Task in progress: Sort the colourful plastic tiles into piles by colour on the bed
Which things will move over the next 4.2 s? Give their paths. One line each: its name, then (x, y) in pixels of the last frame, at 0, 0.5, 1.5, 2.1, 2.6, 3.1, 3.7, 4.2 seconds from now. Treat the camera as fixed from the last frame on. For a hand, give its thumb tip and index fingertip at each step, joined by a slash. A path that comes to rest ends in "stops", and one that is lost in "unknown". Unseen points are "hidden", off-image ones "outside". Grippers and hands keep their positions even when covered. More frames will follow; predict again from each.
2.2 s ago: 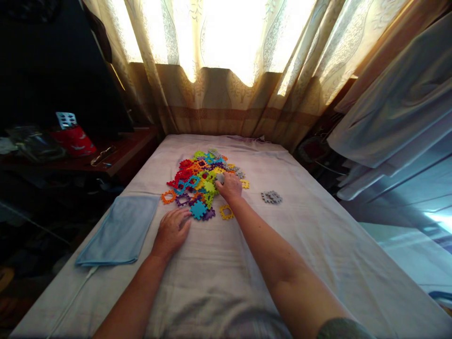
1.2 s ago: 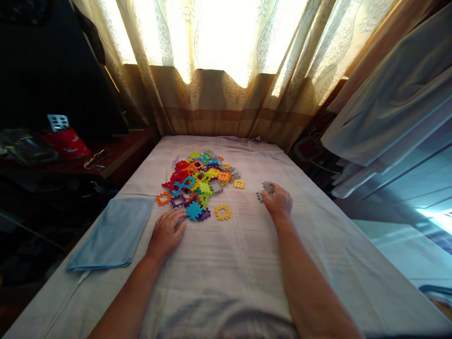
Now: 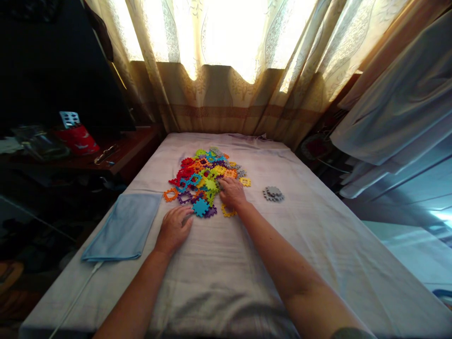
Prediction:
solid grey plastic tile: (222, 186) (249, 183) hidden (270, 193) stops
left hand: (189, 218)/(193, 213) (189, 217)/(192, 210) (210, 202)/(210, 203) (232, 180)/(229, 168) (216, 200)/(218, 189) (202, 189)/(204, 183) (198, 179)/(200, 176) (199, 180)/(201, 177)
right hand: (222, 191)/(218, 182) (255, 183)/(253, 178) (266, 188)/(261, 184) (245, 193)/(239, 190) (245, 193)/(238, 190) (226, 166)/(230, 159) (223, 155)/(223, 155) (211, 157)/(212, 155)

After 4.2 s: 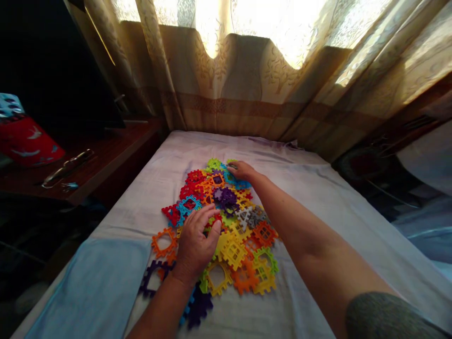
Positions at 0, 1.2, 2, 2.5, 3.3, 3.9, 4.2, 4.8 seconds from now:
grey plastic tile: (232, 167) (285, 247) (337, 240) (337, 245) hidden hidden hidden hidden
grey plastic tile: hidden hidden hidden (266, 223) (270, 232) (327, 233) (326, 236) (329, 239)
left hand: (216, 221)/(219, 213) (198, 282)/(202, 264) (196, 279)/(201, 263) (190, 278)/(195, 261) (191, 275)/(195, 260) (191, 274)/(194, 259) stops
right hand: (227, 170)/(228, 166) (282, 257)/(278, 235) (355, 244)/(344, 233) (348, 245)/(338, 232) (285, 250)/(278, 238) (347, 243)/(339, 232) (352, 245)/(339, 232) (265, 228)/(264, 216)

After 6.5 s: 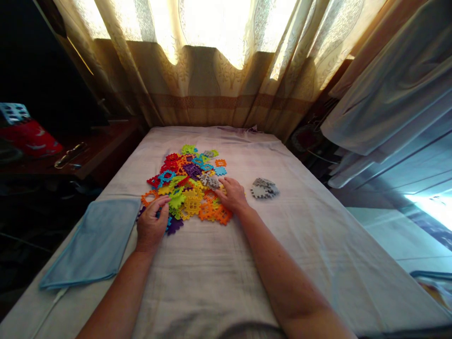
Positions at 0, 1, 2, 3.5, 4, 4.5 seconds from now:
grey plastic tile: (211, 182) (212, 189) (255, 177) (259, 181) hidden hidden
grey plastic tile: hidden hidden (214, 190) (217, 190) (272, 178) hidden
right hand: (217, 191)/(217, 181) (212, 196)/(214, 192) (254, 180)/(257, 175) (225, 188)/(223, 187) (278, 180)/(278, 175) (248, 178)/(247, 173)

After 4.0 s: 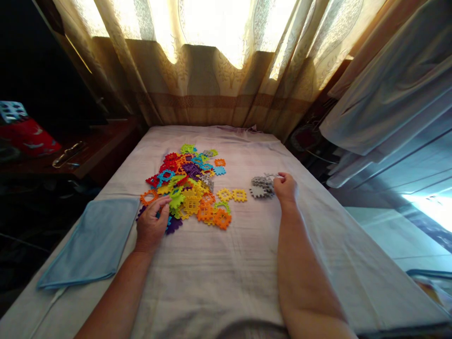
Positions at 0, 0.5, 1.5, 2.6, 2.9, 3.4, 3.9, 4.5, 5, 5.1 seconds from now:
grey plastic tile: (208, 184) (208, 184) (208, 181) (260, 177) hidden hidden hidden hidden hidden hidden
bunch of grey tiles: (263, 187) (263, 187) (263, 187) (263, 187) (263, 187) (263, 187) (263, 181) (263, 159) (262, 152) (261, 151)
left hand: (166, 205)/(170, 201) (166, 205)/(170, 201) (166, 205)/(170, 201) (166, 205)/(170, 201) (167, 205)/(171, 201) (155, 201)/(160, 197) (160, 202)/(163, 198) (160, 203)/(162, 200) (164, 197)/(167, 195) (165, 197)/(168, 195)
right hand: (277, 180)/(277, 174) (247, 177)/(247, 172) (213, 181)/(210, 180) (232, 180)/(232, 176) (214, 190)/(220, 186) (216, 182)/(219, 178) (254, 189)/(264, 175) (251, 162)/(260, 155) (244, 150)/(247, 145) (231, 153)/(231, 148)

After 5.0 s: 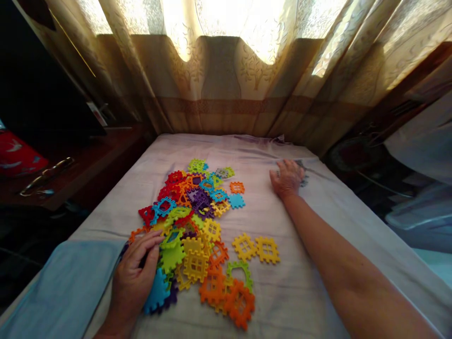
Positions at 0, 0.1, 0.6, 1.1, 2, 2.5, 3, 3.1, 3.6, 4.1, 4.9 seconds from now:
grey plastic tile: (222, 173) (222, 173) (222, 176) (275, 177) (284, 190) stops
yellow lattice tile: (267, 250) (267, 250) (267, 250) (267, 250) (267, 250) (267, 250) (267, 250) (267, 250) (247, 249) (262, 267) (279, 274)
yellow plastic tile: hidden hidden hidden hidden hidden hidden hidden hidden (189, 291) (189, 291) (197, 298)
solid blue plastic tile: (157, 291) (157, 291) (157, 291) (157, 291) (169, 285) (165, 301) (147, 302) (150, 300) (165, 293) (164, 293) (158, 300)
heap of colourful tiles: (192, 233) (192, 233) (192, 233) (192, 233) (192, 233) (187, 238) (185, 243) stops
left hand: (155, 248)/(161, 242) (156, 247)/(162, 241) (155, 247)/(162, 241) (155, 246)/(162, 238) (175, 288)/(169, 259) (236, 330)/(242, 295) (194, 316)/(203, 298) (182, 310)/(192, 295) (160, 297)/(170, 280) (168, 299)/(176, 281) (196, 309)/(192, 296)
right hand: (270, 170)/(275, 163) (253, 174)/(253, 166) (223, 176)/(220, 173) (277, 180)/(277, 173) (265, 267)/(262, 248) (260, 272)/(252, 254) (260, 277)/(252, 259) (260, 276)/(253, 255) (248, 258)/(244, 233) (260, 268)/(268, 250) (272, 293)/(261, 272)

